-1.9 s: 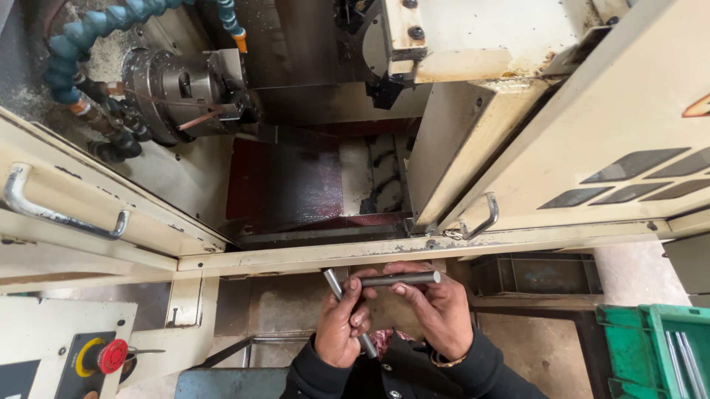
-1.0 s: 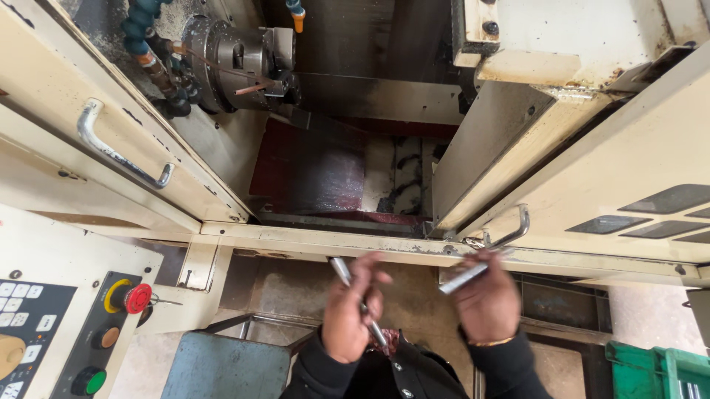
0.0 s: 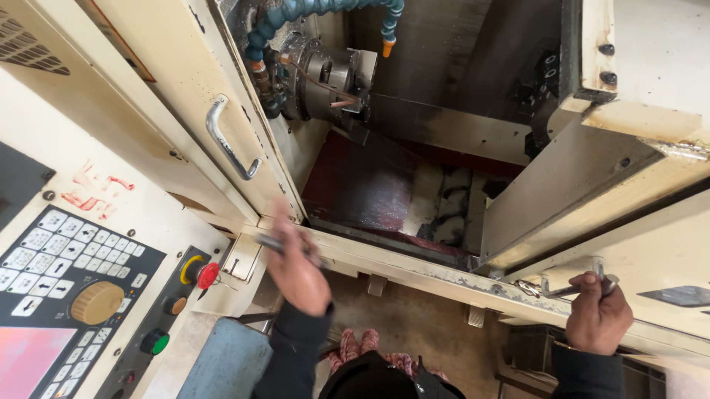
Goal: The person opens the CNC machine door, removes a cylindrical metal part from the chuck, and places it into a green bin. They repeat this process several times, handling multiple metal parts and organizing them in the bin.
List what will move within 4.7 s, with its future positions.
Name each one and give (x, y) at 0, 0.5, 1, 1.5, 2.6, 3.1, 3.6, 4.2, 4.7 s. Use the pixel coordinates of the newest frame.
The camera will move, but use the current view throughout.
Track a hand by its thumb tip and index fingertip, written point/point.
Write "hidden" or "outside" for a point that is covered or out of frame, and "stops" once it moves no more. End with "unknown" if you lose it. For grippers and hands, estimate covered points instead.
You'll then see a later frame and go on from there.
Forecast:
steel rod blank: (606, 287) (604, 291) (604, 292) (605, 292) (599, 291) (702, 323) (521, 201) (392, 115) (372, 103)
steel rod blank: (293, 252) (247, 196) (241, 188) (241, 189) (238, 185) (225, 183) (233, 193) (231, 203) (235, 205)
cream sliding machine door with handle: (211, 116) (198, 106) (206, 116) (203, 116) (216, 123) (216, 126) (178, 120) (155, 134) (150, 124)
cream sliding machine door with windows: (643, 266) (677, 261) (705, 254) (694, 255) outside outside (693, 333) hidden hidden
left hand: (287, 226)/(283, 205) (233, 167)/(245, 159) (242, 169)/(251, 168) (243, 169)/(250, 169) (244, 167)/(250, 167) (232, 163)/(241, 167) (228, 173)/(242, 177) (229, 189)/(236, 192) (234, 183)/(240, 189)
right hand: (592, 272)/(575, 286) (588, 279)/(578, 288) (589, 281)/(576, 291) (588, 280)/(576, 290) (586, 277)/(580, 286) (690, 315)/(673, 319) (612, 313)/(635, 309) (419, 104)/(401, 102) (363, 125)/(394, 90)

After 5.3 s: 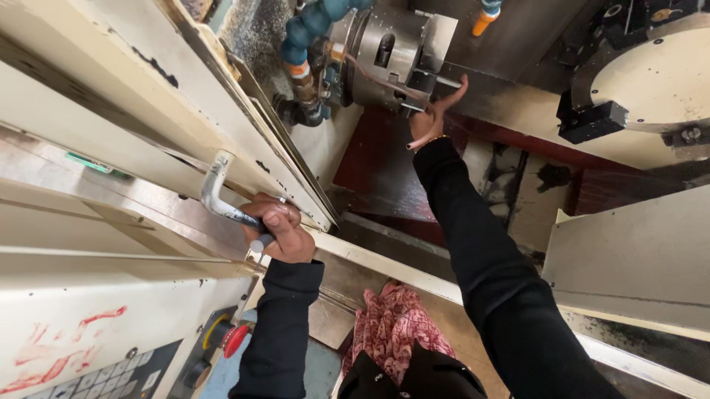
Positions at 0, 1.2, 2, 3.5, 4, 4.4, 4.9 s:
steel rod blank: (266, 238) (526, 335) outside outside hidden hidden hidden
machined steel pin: hidden hidden outside (618, 371) (467, 319) (450, 308) (445, 304)
cream sliding machine door with handle: (172, 144) (297, 222) hidden hidden hidden hidden hidden
left hand: (273, 213)/(275, 210) (562, 345)/(562, 339) outside (627, 347)/(630, 364) (478, 321)/(472, 306) (459, 305)/(451, 292) (455, 300)/(445, 291)
right hand: (413, 94)/(462, 66) (523, 368)/(534, 338) outside outside outside outside outside

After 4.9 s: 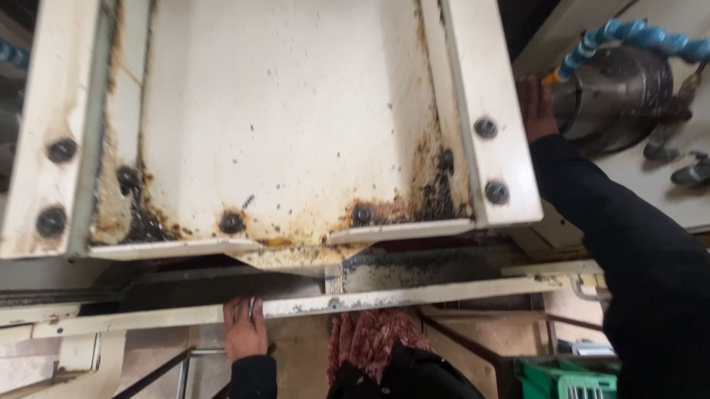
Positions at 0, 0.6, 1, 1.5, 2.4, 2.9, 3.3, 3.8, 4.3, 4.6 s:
blue coolant hose with orange nozzle: (649, 38) (649, 38) (649, 38) (649, 38) (687, 49) (666, 52) (654, 62) (653, 64) (669, 64) (669, 64)
right hand: (512, 111)/(510, 82) (500, 119)/(501, 94) (514, 108)/(518, 87) (413, 173)/(414, 162) (512, 71)/(518, 61) (579, 61)/(566, 38) (567, 78)/(552, 56) (563, 71)/(549, 59) (524, 179)/(524, 177) outside

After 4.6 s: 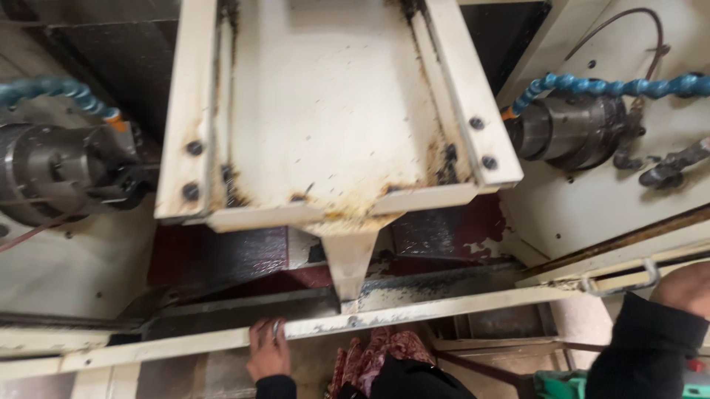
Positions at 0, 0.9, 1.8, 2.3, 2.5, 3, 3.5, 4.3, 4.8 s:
machined steel pin: (275, 331) outside outside outside (44, 366) (225, 343) (345, 379) outside outside
cream sliding machine door with handle: hidden outside outside outside outside (80, 253) (242, 293) stops
cream sliding machine door with windows: (632, 272) hidden hidden (500, 226) (507, 215) (558, 211) (434, 224) stops
left hand: (279, 326)/(279, 320) outside/(155, 388) outside outside outside/(21, 329) (239, 328)/(254, 317) (339, 349)/(348, 352) outside outside

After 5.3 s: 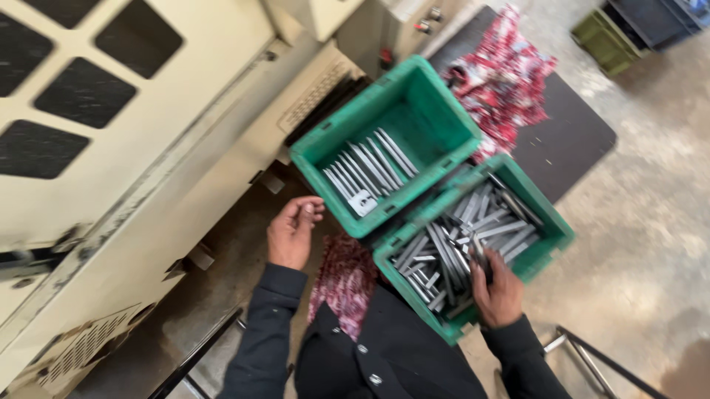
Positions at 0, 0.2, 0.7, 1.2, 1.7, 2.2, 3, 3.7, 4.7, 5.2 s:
machined steel pin: (480, 258) (456, 283) (456, 283) (456, 277) (361, 238) (325, 267) (385, 132) (374, 136) (333, 239) (333, 277)
small flat metal gauge: (363, 203) (363, 203) (370, 190) (367, 181) (308, 239) (308, 269) (302, 289) (319, 276) (299, 277) (309, 294)
left hand: (312, 204)/(321, 201) (335, 199)/(340, 196) (376, 186)/(374, 187) (375, 183)/(375, 183) (296, 227)/(311, 224) (291, 250)/(316, 252) (289, 276)/(305, 274) (304, 264)/(321, 264) (283, 266)/(303, 264) (287, 273)/(313, 273)
right hand: (477, 266)/(479, 253) (459, 286)/(457, 269) (457, 290)/(456, 273) (457, 283)/(458, 268) (374, 247)/(364, 228) (340, 273)/(324, 255) (369, 146)/(383, 138) (366, 152)/(368, 127) (340, 243)/(329, 236) (332, 284)/(327, 282)

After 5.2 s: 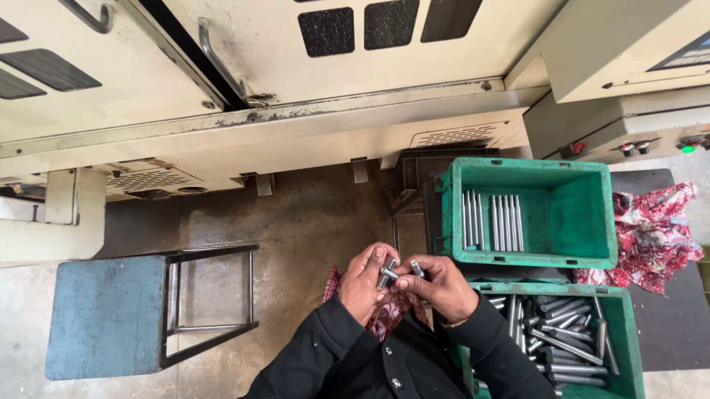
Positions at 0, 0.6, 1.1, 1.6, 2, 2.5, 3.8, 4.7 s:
machined steel pin: (404, 277) (401, 293) (507, 253) (542, 254) (483, 217) (476, 223) hidden hidden
small flat metal gauge: (386, 274) (395, 285) (371, 271) (488, 229) (423, 239) (383, 267) (333, 285) (412, 281)
red and white patterned rag: (650, 237) (650, 237) (650, 237) (650, 237) (650, 237) (650, 237) (656, 247) (646, 254)
left hand: (379, 245)/(395, 261) (392, 255)/(390, 275) (369, 252)/(375, 259) (491, 228)/(492, 219) (423, 238)/(428, 230) (382, 265)/(387, 258) (333, 280)/(337, 275) (419, 275)/(418, 277)
right hand: (400, 281)/(395, 277) (381, 301)/(388, 289) (545, 222)/(529, 228) (558, 239)/(561, 233) (474, 217)/(485, 206) (482, 211)/(476, 193) (611, 225)/(624, 227) (516, 281)/(508, 268)

